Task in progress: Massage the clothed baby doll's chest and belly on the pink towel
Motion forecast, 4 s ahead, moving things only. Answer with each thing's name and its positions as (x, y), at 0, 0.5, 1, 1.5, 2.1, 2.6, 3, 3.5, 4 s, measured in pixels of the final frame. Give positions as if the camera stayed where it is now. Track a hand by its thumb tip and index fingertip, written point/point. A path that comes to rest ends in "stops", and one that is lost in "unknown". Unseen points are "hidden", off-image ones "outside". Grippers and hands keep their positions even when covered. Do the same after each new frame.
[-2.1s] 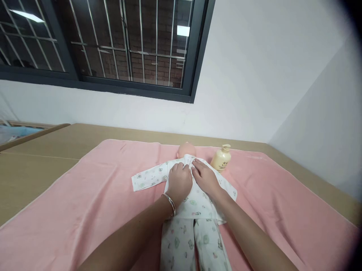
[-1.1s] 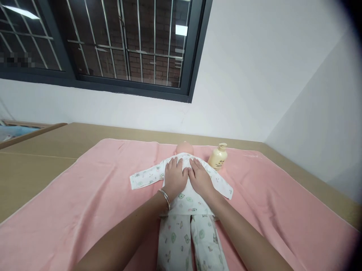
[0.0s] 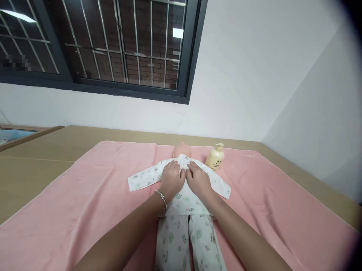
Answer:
left hand: (182, 169)/(182, 167) (180, 169)/(179, 162) (181, 169)/(180, 161) (181, 169)/(181, 163) (181, 169)/(180, 161) (182, 170)/(181, 169) (181, 169)/(179, 161) stops
right hand: (189, 169)/(186, 165) (188, 170)/(186, 165) (187, 167)/(187, 160) (187, 167)/(188, 159) (188, 171)/(186, 170) (187, 166)/(187, 160) (187, 172)/(186, 167) (188, 166)/(190, 157) (187, 169)/(186, 159)

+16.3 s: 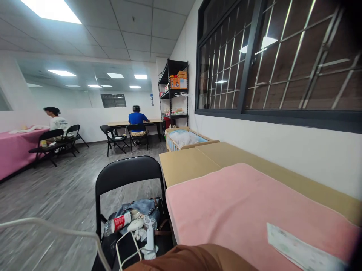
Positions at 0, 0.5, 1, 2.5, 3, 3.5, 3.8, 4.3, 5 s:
baby doll in white patterned pajamas: (317, 256) (317, 256) (317, 256) (317, 256) (317, 256) (317, 256) (317, 256) outside outside

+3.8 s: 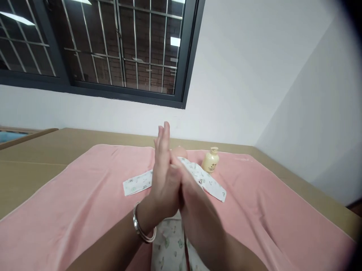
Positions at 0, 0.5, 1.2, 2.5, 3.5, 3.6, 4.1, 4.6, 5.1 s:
baby doll in white patterned pajamas: (176, 218) (181, 194) stops
left hand: (172, 158)/(166, 127) (176, 165)/(175, 159) (177, 172)/(176, 164) (177, 169)/(176, 165) (174, 168)/(174, 161) (174, 168)/(174, 161) (174, 169)/(170, 162) (172, 169)/(170, 158) (172, 169)/(171, 159)
right hand: (180, 181)/(172, 145) (186, 161)/(182, 160) (183, 165)/(182, 159) (184, 165)/(185, 161) (181, 171)/(181, 169) (181, 169)/(180, 167) (192, 161)/(192, 152) (178, 169)/(175, 163) (177, 170)/(175, 162)

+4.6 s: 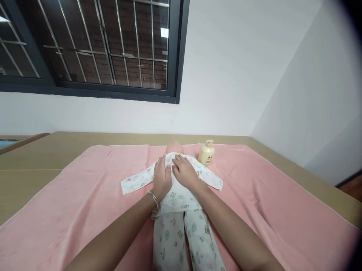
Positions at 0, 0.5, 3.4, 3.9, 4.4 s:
left hand: (168, 165)/(166, 155) (168, 165)/(167, 156) (173, 167)/(174, 160) stops

